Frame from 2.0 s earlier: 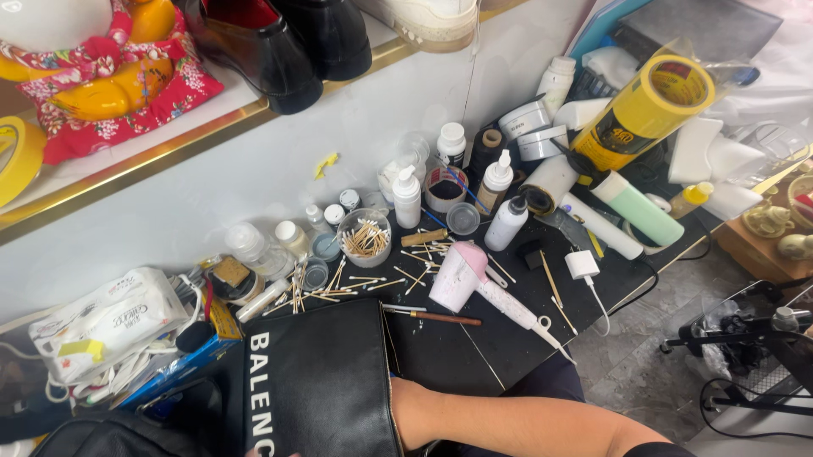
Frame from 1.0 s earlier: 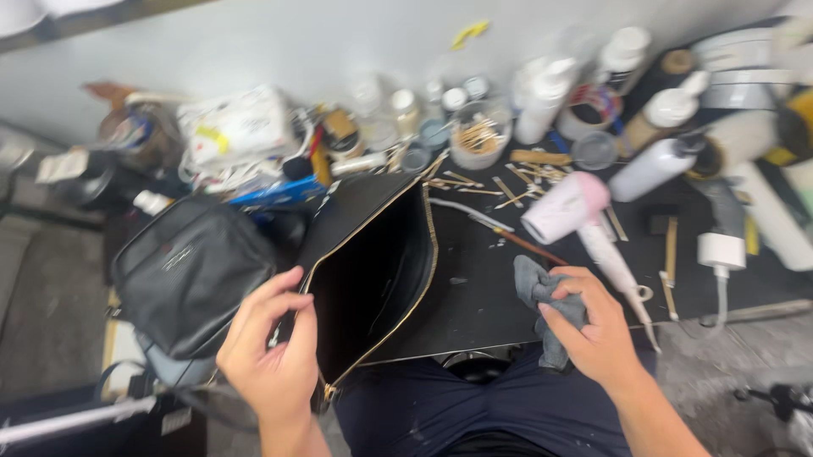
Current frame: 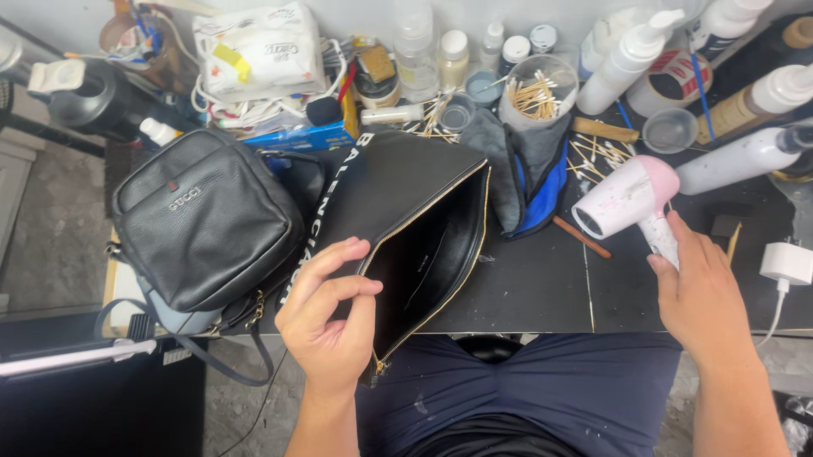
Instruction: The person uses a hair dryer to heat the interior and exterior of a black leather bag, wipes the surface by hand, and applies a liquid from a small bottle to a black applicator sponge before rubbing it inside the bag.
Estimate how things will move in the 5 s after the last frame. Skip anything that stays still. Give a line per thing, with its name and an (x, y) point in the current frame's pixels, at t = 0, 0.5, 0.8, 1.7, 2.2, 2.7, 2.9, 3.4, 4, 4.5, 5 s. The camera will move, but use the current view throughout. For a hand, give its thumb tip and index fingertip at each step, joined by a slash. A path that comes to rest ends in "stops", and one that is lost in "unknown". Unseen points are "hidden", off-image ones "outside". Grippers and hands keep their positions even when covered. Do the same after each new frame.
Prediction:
black Balenciaga leather pouch: (400, 228) (400, 232) (396, 237) (397, 229) (397, 240) (396, 240) (396, 240) (400, 239) (357, 258) (347, 236) (345, 234)
pink and white hair dryer: (635, 206) (564, 245) (530, 229) (511, 215) (480, 217) (491, 211) (499, 220) (507, 213) (492, 229) (508, 221) (508, 218)
left hand: (368, 280)/(373, 282) (415, 286)/(427, 284) (416, 285)/(430, 278) (417, 275)/(412, 260) (356, 260)/(343, 246) (393, 275)/(387, 257) (421, 280)/(414, 261) (420, 268)/(402, 270) (400, 283)/(386, 273) (412, 275)/(394, 259) (368, 265)/(347, 261)
right hand: (657, 261)/(676, 216) (548, 297)/(562, 262) (496, 272)/(500, 251) (498, 249)/(488, 240) (465, 255)/(467, 241) (488, 243)/(471, 239) (498, 251)/(484, 248) (494, 252)/(490, 243) (489, 258)/(474, 253) (504, 243)/(490, 242) (479, 256)/(484, 249)

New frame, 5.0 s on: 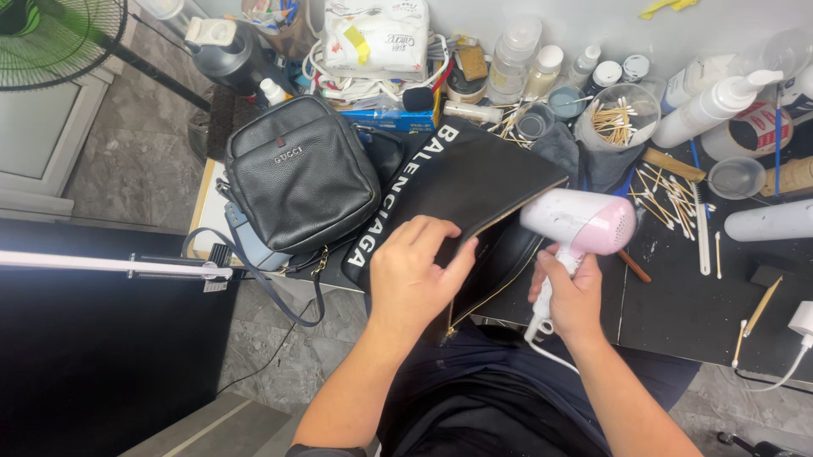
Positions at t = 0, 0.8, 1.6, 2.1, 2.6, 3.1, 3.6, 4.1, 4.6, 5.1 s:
black Balenciaga leather pouch: (457, 213) (458, 216) (454, 203) (477, 207) (497, 207) (497, 204) stops
pink and white hair dryer: (577, 228) (555, 199) (535, 208) (572, 209) (599, 228) (585, 214) (572, 215) (537, 256) (572, 216) (525, 255)
left hand: (470, 242)/(454, 235) (401, 176)/(408, 172) (400, 164)/(414, 145) (453, 231)/(475, 213) (532, 256)/(544, 239) (547, 259)/(553, 252) (538, 256)/(548, 245) (528, 252)/(533, 244) (533, 257)/(536, 255) (530, 262)/(531, 257)
right hand: (542, 257)/(547, 251) (551, 241)/(581, 213) (534, 248)/(557, 234) (564, 240)/(586, 227) (578, 248)/(570, 245) (558, 229)/(546, 216) (545, 237)/(533, 225) (529, 282)/(521, 286) (553, 228)/(539, 219) (517, 282)/(508, 287)

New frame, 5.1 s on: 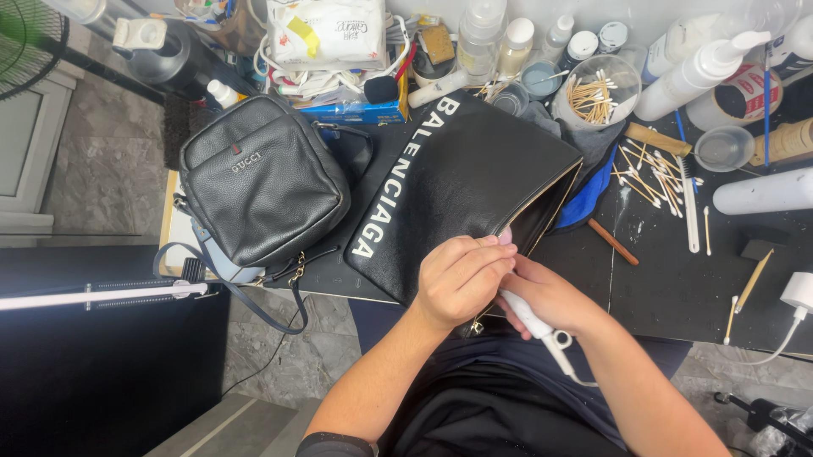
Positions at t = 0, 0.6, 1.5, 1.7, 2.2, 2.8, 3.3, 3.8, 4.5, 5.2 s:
pink and white hair dryer: (508, 244) (515, 292) (502, 294) (503, 303) (524, 255) (482, 260) (505, 243) (515, 228) (521, 221) (552, 231)
left hand: (507, 261)/(507, 256) (515, 272)/(517, 259) (501, 241)/(496, 238) (503, 244)/(499, 239) (498, 238)/(489, 229) (472, 238)/(464, 232) (466, 235)/(458, 230) (469, 225)/(458, 223) (485, 238)/(476, 232) (479, 235)/(469, 231)
right hand: (501, 273)/(493, 278) (508, 229)/(496, 215) (482, 255)/(483, 228) (473, 268)/(469, 271) (555, 305)/(540, 257) (534, 269)/(515, 250) (560, 265)/(548, 241) (528, 280)/(524, 257) (515, 267)/(502, 262) (547, 280)/(528, 267)

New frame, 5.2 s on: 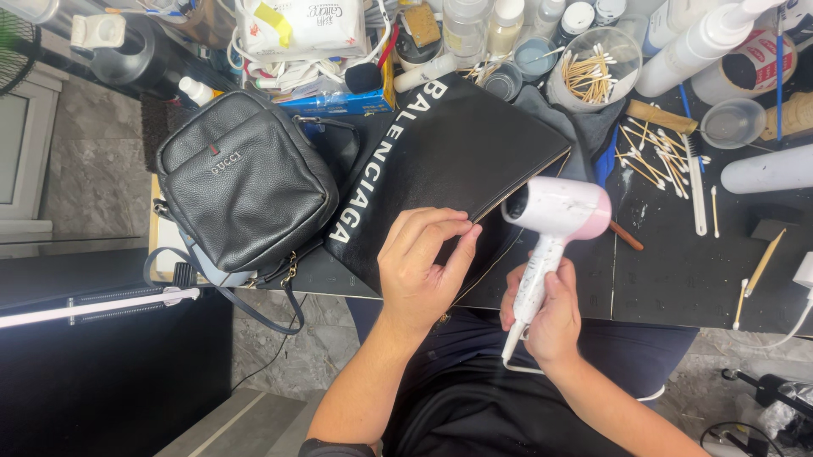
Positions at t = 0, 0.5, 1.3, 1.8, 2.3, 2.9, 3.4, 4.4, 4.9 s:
pink and white hair dryer: (556, 218) (504, 228) (539, 202) (500, 248) (528, 209) (563, 198) (536, 214) (506, 222) (568, 232)
left hand: (477, 229)/(466, 226) (477, 229)/(468, 226) (488, 232)/(475, 229) (479, 229)/(466, 226) (481, 227)/(469, 224) (483, 228)/(473, 227) (481, 233)/(470, 232) (476, 228)/(465, 225) (454, 213)/(442, 212)
right hand: (552, 271)/(532, 258) (508, 281)/(499, 270) (518, 254)/(516, 249) (530, 295)/(524, 285) (529, 263)/(519, 257) (530, 254)/(548, 248) (538, 272)/(557, 253) (509, 273)/(507, 257) (572, 272)/(585, 260)

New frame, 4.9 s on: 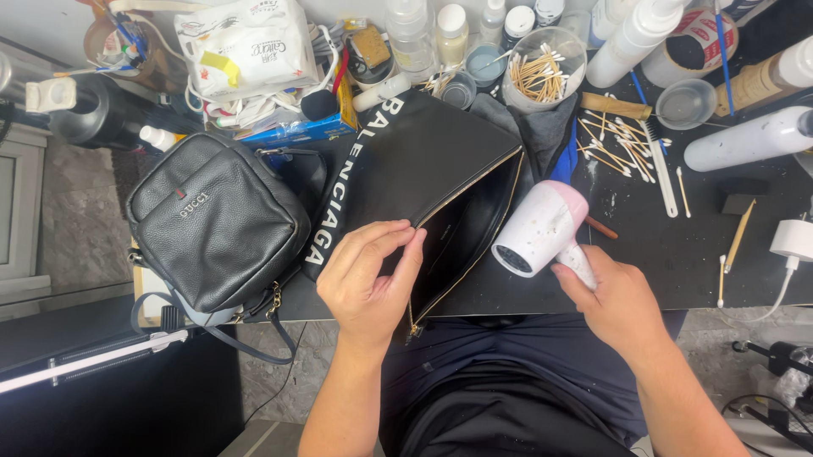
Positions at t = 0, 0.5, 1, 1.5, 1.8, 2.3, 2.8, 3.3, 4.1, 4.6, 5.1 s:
black Balenciaga leather pouch: (419, 203) (414, 210) (408, 243) (363, 192) (355, 191) (410, 257) (422, 268) hidden hidden hidden (427, 281)
pink and white hair dryer: (546, 232) (652, 204) (662, 195) (657, 205) stops
left hand: (420, 230)/(406, 231) (352, 197)/(338, 185) (310, 214)/(309, 203) (313, 203)/(325, 194) (350, 253)/(362, 232) unknown
right hand: (555, 271)/(568, 258) (645, 263)/(704, 205) (639, 252)/(717, 213) (481, 250)/(510, 188) (448, 237)/(450, 198) (488, 245)/(477, 211) (513, 262)/(497, 218) (472, 294)/(483, 223) (397, 346)/(409, 218) (381, 383)/(387, 236) (488, 270)/(529, 196)

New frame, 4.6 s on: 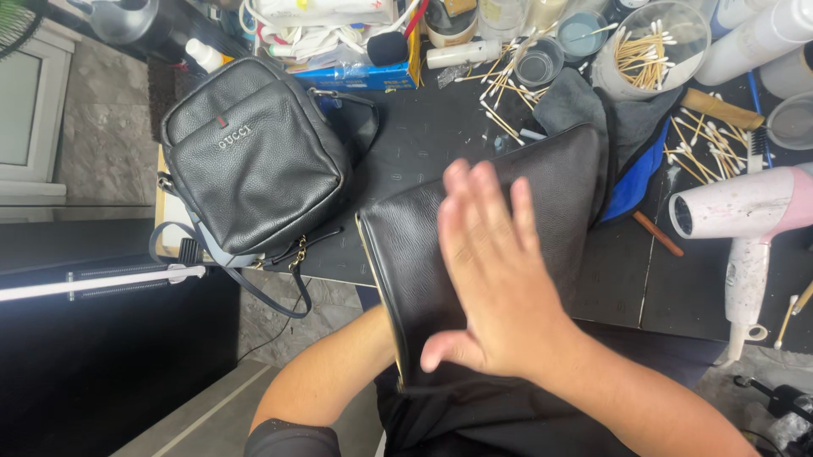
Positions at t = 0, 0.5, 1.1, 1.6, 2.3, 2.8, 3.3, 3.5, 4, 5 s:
black Balenciaga leather pouch: hidden (472, 254) (463, 256) (457, 258) (444, 305) (440, 285) hidden hidden hidden (380, 228)
gray and blue cloth: (615, 140) (615, 140) (615, 140) (615, 140) (615, 140) (615, 140) (598, 132) (582, 131) (537, 138) (560, 130)
right hand: (420, 356)/(455, 195) (547, 255)/(611, 181) (470, 304)/(489, 225) (547, 260)/(543, 231) (524, 278)/(517, 252) (513, 267)/(508, 248) (589, 173)/(607, 138) (577, 171)/(582, 155) (500, 145)/(496, 116) (479, 216)/(495, 172)

